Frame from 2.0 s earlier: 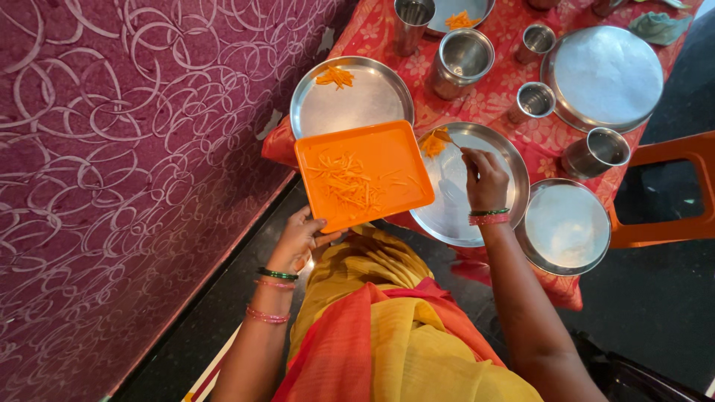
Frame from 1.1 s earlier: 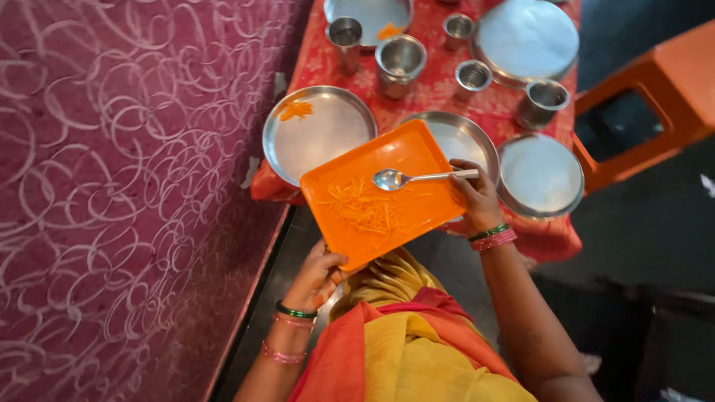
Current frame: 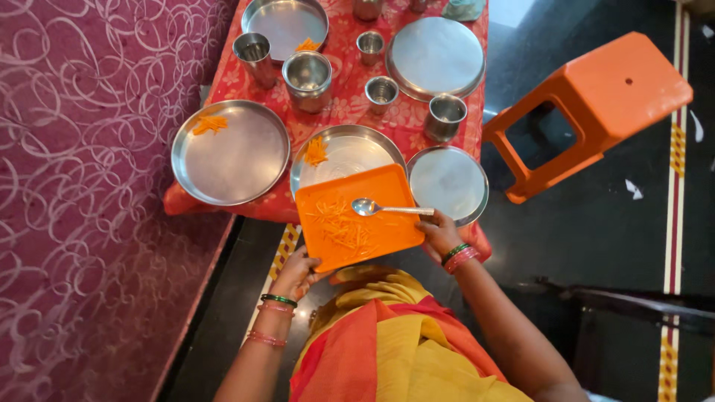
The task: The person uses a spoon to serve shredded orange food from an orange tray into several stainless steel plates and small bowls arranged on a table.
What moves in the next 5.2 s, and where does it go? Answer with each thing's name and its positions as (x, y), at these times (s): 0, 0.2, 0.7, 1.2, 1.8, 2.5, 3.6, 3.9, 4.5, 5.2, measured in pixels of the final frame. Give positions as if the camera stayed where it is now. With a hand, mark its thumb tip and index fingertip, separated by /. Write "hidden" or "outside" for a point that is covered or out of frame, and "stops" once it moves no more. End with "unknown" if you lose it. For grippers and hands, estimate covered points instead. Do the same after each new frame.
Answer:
orange plastic tray: (360, 217) (364, 220) (372, 219) (364, 220) (355, 224) (320, 230) (203, 292) (203, 287) (221, 266) (252, 236)
steel spoon: (387, 209) (389, 212) (400, 213) (392, 214) (382, 219) (345, 220) (217, 264) (218, 258) (239, 239) (276, 213)
small steel plate: (448, 185) (448, 185) (448, 185) (470, 193) (519, 180) (483, 194) (443, 182) (443, 182) (443, 182) (473, 193)
large plain steel plate: (230, 152) (230, 152) (230, 152) (230, 152) (230, 152) (230, 152) (239, 134) (227, 127) (249, 145) (249, 145)
large embossed steel plate: (347, 160) (347, 160) (347, 160) (347, 160) (347, 160) (347, 160) (347, 160) (347, 160) (350, 176) (345, 181)
left hand: (320, 258)/(325, 245) (327, 261)/(331, 249) (330, 255)/(332, 242) (320, 249)/(325, 242) (311, 250)/(317, 246) (279, 264)/(285, 259) (190, 354)/(191, 342) (187, 348)/(190, 337) (197, 326)/(202, 313) (223, 290)/(228, 280)
right hand: (417, 223)/(415, 213) (421, 226)/(417, 215) (452, 227)/(449, 224) (506, 203)/(505, 201) (534, 217)/(539, 218) (459, 239)/(460, 228) (281, 173)/(282, 174) (281, 178)/(277, 159) (314, 214)/(311, 203) (422, 211)/(434, 192)

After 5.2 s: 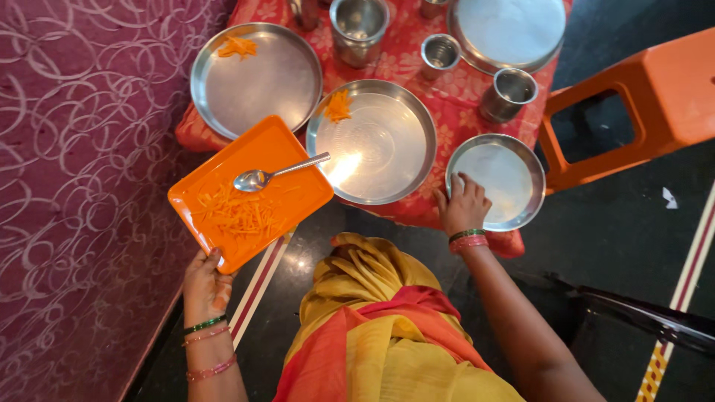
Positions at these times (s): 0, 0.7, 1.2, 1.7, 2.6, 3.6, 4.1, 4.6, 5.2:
orange plastic tray: (250, 194) (368, 188) (401, 201) (442, 207) (366, 218) (412, 208) (405, 206) (387, 207) (387, 206)
steel spoon: (278, 173) (403, 184) (432, 184) (449, 207) (482, 169) (452, 188) (434, 222) (485, 180) (476, 181)
small steel plate: (496, 182) (523, 215) stops
left hand: (216, 248)/(221, 238) (319, 218)/(325, 211) (344, 228)/(350, 223) (386, 230)/(393, 228) (325, 259)/(331, 252) (367, 243)/(373, 238) (365, 244)/(371, 237) (348, 247)/(352, 239) (348, 245)/(354, 239)
right hand: (435, 192)/(451, 174) (430, 188)/(430, 178) (447, 195)/(448, 190) (468, 211)/(463, 203) (495, 180)/(494, 171) (472, 200)/(464, 191) (458, 230)/(450, 219) (499, 193)/(495, 181) (488, 190)/(484, 177)

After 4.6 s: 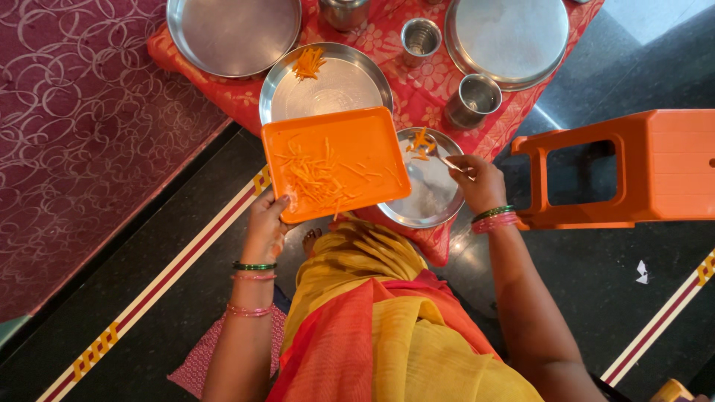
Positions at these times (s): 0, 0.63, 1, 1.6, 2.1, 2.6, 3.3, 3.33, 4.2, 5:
orange plastic tray: (336, 164) (337, 162) (344, 153) (352, 157) (355, 147) (370, 140) (340, 121) (340, 121) (369, 139) (346, 125)
steel spoon: (440, 157) (428, 154) (378, 197) (404, 151) (379, 183) (397, 161) (475, 144) (474, 145) (380, 161) (474, 143)
left hand: (286, 195)/(294, 189) (287, 194)/(296, 189) (293, 190)/(303, 183) (301, 192)/(309, 184) (310, 187)/(316, 181) (317, 170)/(325, 163) (289, 152)/(298, 144) (289, 152)/(298, 145) (319, 157)/(329, 153) (294, 150)/(303, 142)
right hand: (450, 174)/(450, 160) (438, 165)/(437, 151) (410, 196)/(398, 189) (424, 167)/(418, 157) (387, 190)/(384, 178) (416, 177)/(415, 166) (483, 165)/(481, 150) (483, 166)/(481, 150) (401, 175)/(395, 163) (478, 160)/(480, 148)

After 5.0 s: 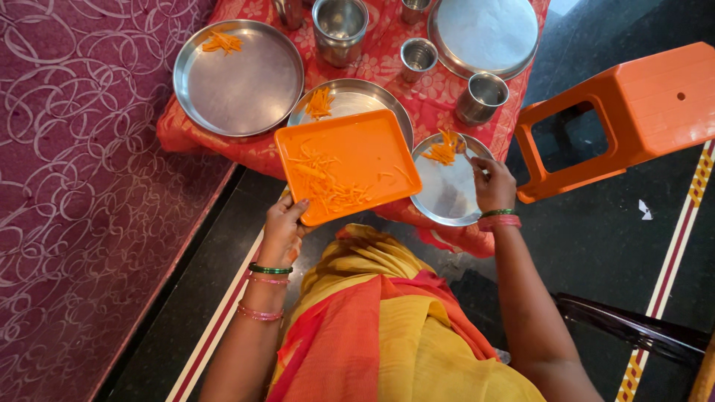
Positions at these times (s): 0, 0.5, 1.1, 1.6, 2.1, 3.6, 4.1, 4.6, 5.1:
orange plastic tray: (347, 166) (352, 168) (360, 162) (361, 165) (357, 162) (419, 189) (462, 206) (486, 211) (512, 192)
steel spoon: (467, 155) (454, 158) (407, 189) (389, 192) (458, 167) (474, 208) (515, 236) (543, 239) (569, 222)
left hand: (305, 200)/(311, 191) (309, 202)/(315, 193) (320, 194)/(327, 188) (321, 197)/(328, 190) (315, 195)/(324, 186) (370, 209)/(378, 204) (421, 219)/(429, 210) (460, 228)/(464, 224) (492, 204)/(497, 200)
right hand: (475, 170)/(474, 159) (467, 173)/(470, 160) (428, 204)/(420, 193) (413, 208)/(404, 199) (471, 183)/(468, 172) (440, 199)/(442, 197) (454, 207)/(461, 205) outside outside

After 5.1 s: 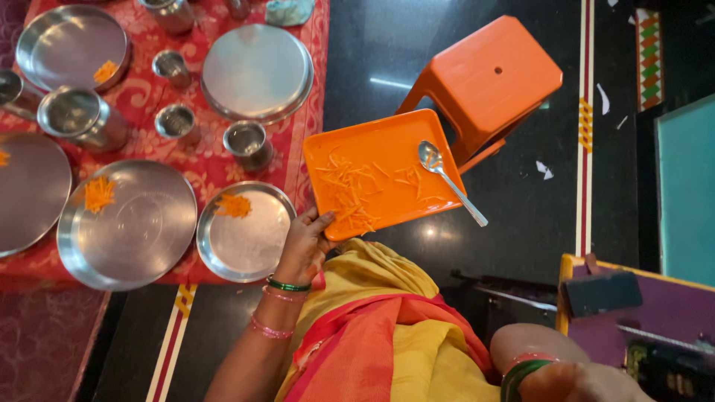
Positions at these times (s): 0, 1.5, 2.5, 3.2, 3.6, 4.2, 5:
orange plastic tray: (384, 174) (221, 232) (245, 248) (256, 254) stops
steel spoon: (449, 181) (242, 182) (261, 213) (272, 218) stops
wide shiny steel plate: (257, 74) (257, 74) (257, 74) (239, 60) (263, 55) (278, 56) (249, 31)
left hand: (330, 212)/(339, 204) (237, 288)/(234, 277) (252, 294)/(252, 292) (293, 113)/(281, 103) (274, 93)/(242, 104) (294, 101)/(262, 111) (329, 117)/(336, 113)
right hand: outside (261, 152)/(259, 160) (279, 190)/(274, 194) (316, 77)/(316, 74) (318, 71)/(327, 56) (326, 65)/(325, 64) (314, 77)/(301, 77)

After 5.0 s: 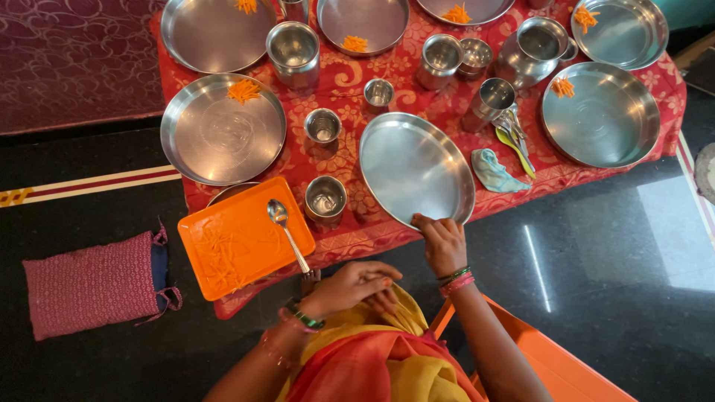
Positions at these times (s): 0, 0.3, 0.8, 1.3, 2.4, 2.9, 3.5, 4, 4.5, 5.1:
orange plastic tray: (246, 238) (246, 238) (246, 238) (255, 248) (329, 191) (371, 204) (392, 224) (395, 219) (375, 214) (366, 208)
steel spoon: (287, 232) (287, 232) (287, 232) (295, 239) (393, 169) (420, 183) (450, 175) (471, 179) (411, 191) (395, 185)
wide shiny steel plate: (417, 171) (407, 176) (375, 174) (371, 160) stops
left hand: (385, 281)/(397, 278) (312, 257)/(327, 246) (165, 263)/(156, 262) (194, 266)/(195, 269) (249, 233)/(246, 209) (317, 233)/(315, 209) (329, 243)/(331, 225) (328, 243)/(332, 225) (319, 234)/(324, 218) (307, 231)/(312, 213)
right hand: (423, 230)/(415, 219) (416, 231)/(405, 221) (381, 231)/(380, 218) (301, 262)/(302, 233) (419, 191)/(412, 173) (451, 234)/(462, 211) (508, 199)/(502, 186) (504, 195)/(500, 189) (430, 199)/(424, 192) (417, 183)/(407, 183)

